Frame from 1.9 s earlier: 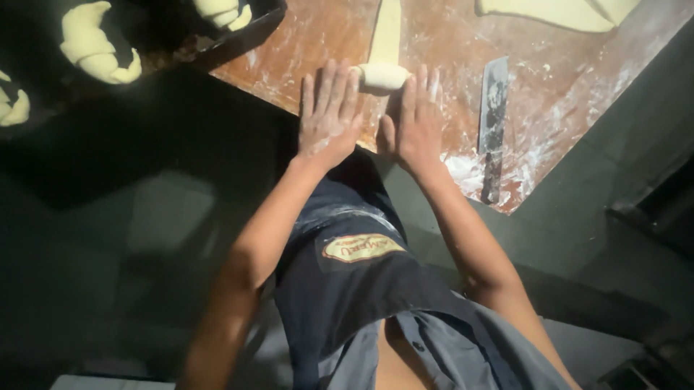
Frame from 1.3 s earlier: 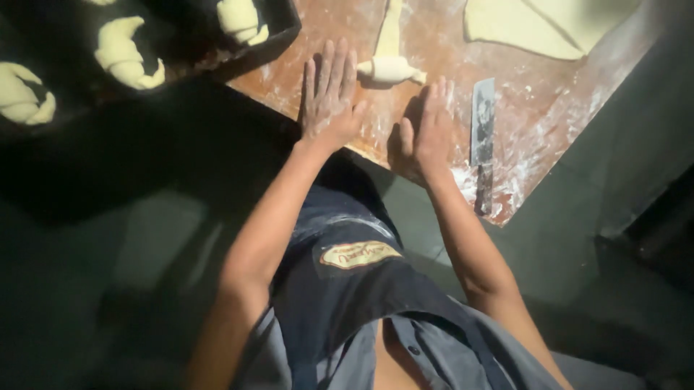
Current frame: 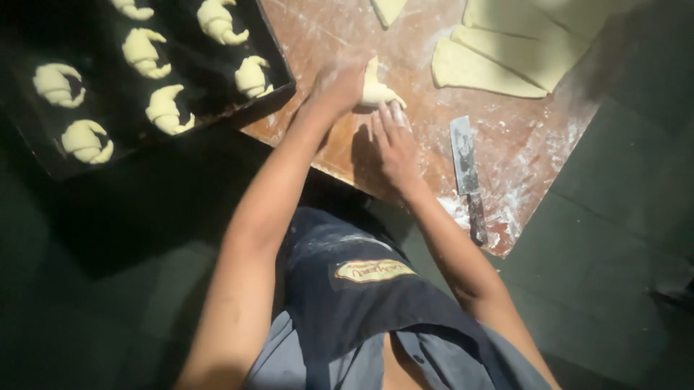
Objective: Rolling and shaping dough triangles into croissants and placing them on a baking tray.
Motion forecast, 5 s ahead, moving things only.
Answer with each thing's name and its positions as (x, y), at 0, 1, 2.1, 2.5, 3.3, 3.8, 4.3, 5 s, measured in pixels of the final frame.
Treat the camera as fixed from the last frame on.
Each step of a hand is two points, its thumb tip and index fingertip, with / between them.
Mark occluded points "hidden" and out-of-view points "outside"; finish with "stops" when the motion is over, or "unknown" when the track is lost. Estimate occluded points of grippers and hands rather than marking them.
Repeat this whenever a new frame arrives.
rolled dough croissant: (377, 93) (367, 81) (369, 91) (372, 85) (370, 63) (369, 52) (367, 34) (373, 33)
left hand: (359, 61)/(368, 45) (362, 38)/(366, 36) (364, 8)/(370, 9) (342, 89)/(345, 70) (363, 87)/(328, 45) (370, 80)/(340, 41) (361, 62)/(325, 14) (367, 61)/(367, 19)
right hand: (380, 137)/(376, 112) (368, 113)/(359, 83) (372, 129)/(367, 97) (390, 134)/(398, 97) (379, 85)/(402, 42) (374, 83)/(391, 43) (384, 63)/(398, 21) (383, 75)/(395, 32)

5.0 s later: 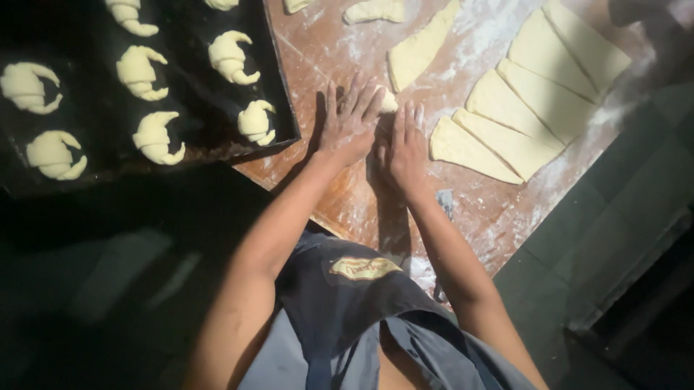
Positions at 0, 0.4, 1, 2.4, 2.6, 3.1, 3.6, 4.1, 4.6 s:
rolled dough croissant: (383, 102) (377, 102) (374, 104) (378, 111) (379, 108) (368, 97) (366, 100) (346, 73) outside
left hand: (371, 125)/(380, 88) (354, 114)/(344, 78) (356, 114)/(345, 105) (366, 132)/(364, 125) (356, 161)/(356, 153) (302, 208)/(306, 200) (289, 211)/(296, 203) (253, 240)/(252, 233) (207, 263)/(199, 259)
right hand: (384, 140)/(403, 107) (396, 131)/(407, 112) (387, 122)/(390, 133) (393, 145)/(380, 128) (386, 118)/(383, 94) (368, 110)/(364, 76) (371, 105)/(369, 79) (348, 66)/(340, 51) outside

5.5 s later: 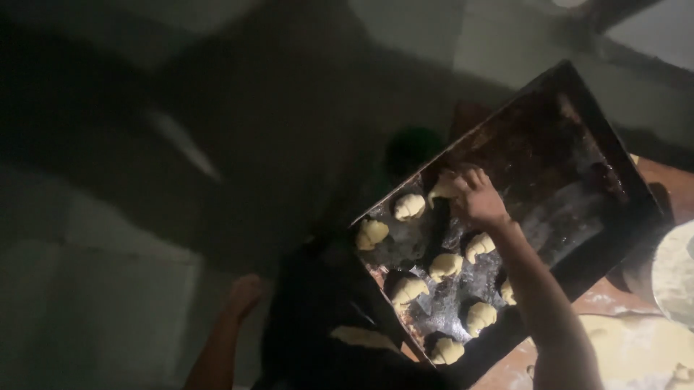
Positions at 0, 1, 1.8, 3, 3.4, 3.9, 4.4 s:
left hand: (260, 288)/(260, 280) (264, 304)/(267, 299) (270, 296)/(271, 289) (337, 297)/(339, 289) (334, 295)/(338, 287) (326, 313)/(330, 307) outside
right hand: (448, 213)/(442, 176) (440, 209)/(442, 202) (452, 205)/(455, 202) (489, 252)/(505, 234) (472, 257)/(505, 228) (505, 332)/(552, 322) outside

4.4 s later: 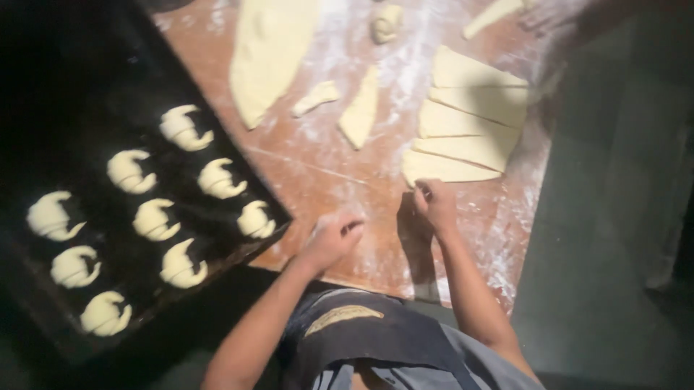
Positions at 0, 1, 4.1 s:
rolled dough croissant: (386, 24) (385, 28) (146, 75)
left hand: (359, 230)/(362, 222) (310, 300)/(308, 294) (220, 215)/(197, 181)
right hand: (416, 192)/(418, 184) (387, 29)/(372, 25) unknown

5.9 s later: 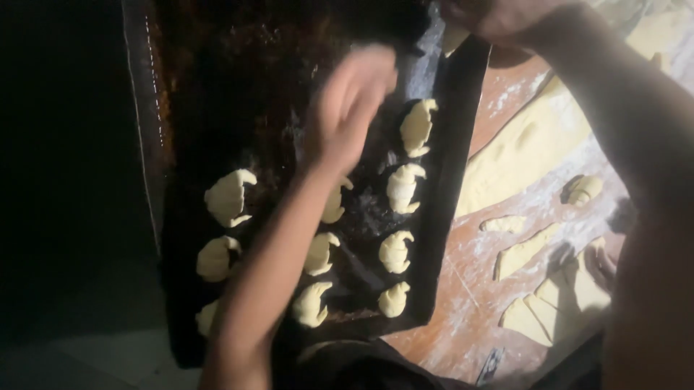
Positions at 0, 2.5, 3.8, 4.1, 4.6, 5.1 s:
rolled dough croissant: (455, 36) hidden (421, 43) stops
rolled dough croissant: (583, 190) (583, 190) (361, 146) (342, 127) (335, 123) (335, 123)
kitchen knife: (490, 366) (490, 366) (490, 366) (490, 366) (490, 366) (473, 378)
right hand: (453, 28)/(450, 14) (501, 132)/(507, 116) (358, 138)/(341, 133) (349, 145)/(326, 143) (459, 377)/(464, 365) outside

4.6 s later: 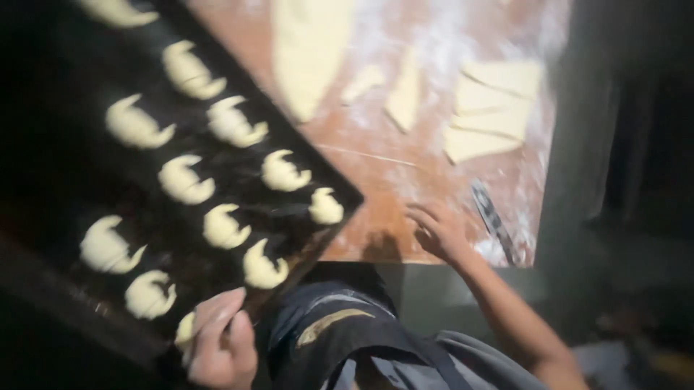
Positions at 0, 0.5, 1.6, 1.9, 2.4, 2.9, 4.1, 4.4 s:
kitchen knife: (493, 222) (495, 223) (511, 213) (438, 217) (424, 180) (489, 175) (452, 205) (434, 262)
flat dough triangle: (488, 122) (488, 122) (461, 128) (413, 184) (400, 205) (400, 202) (413, 211) (417, 216)
left hand: (241, 307)/(234, 299) (492, 187)/(496, 179) (448, 142)/(446, 133) (408, 230)/(410, 221) (373, 248)/(377, 238) (397, 238)/(394, 230) (414, 252)/(408, 232) (419, 248)/(413, 224)
right hand: (419, 225)/(407, 212) (517, 250)/(532, 239) (515, 249)/(523, 239) (449, 235)/(445, 229) (422, 219)/(423, 212) (455, 227)/(449, 220) (455, 237)/(458, 225) (441, 298)/(446, 287)

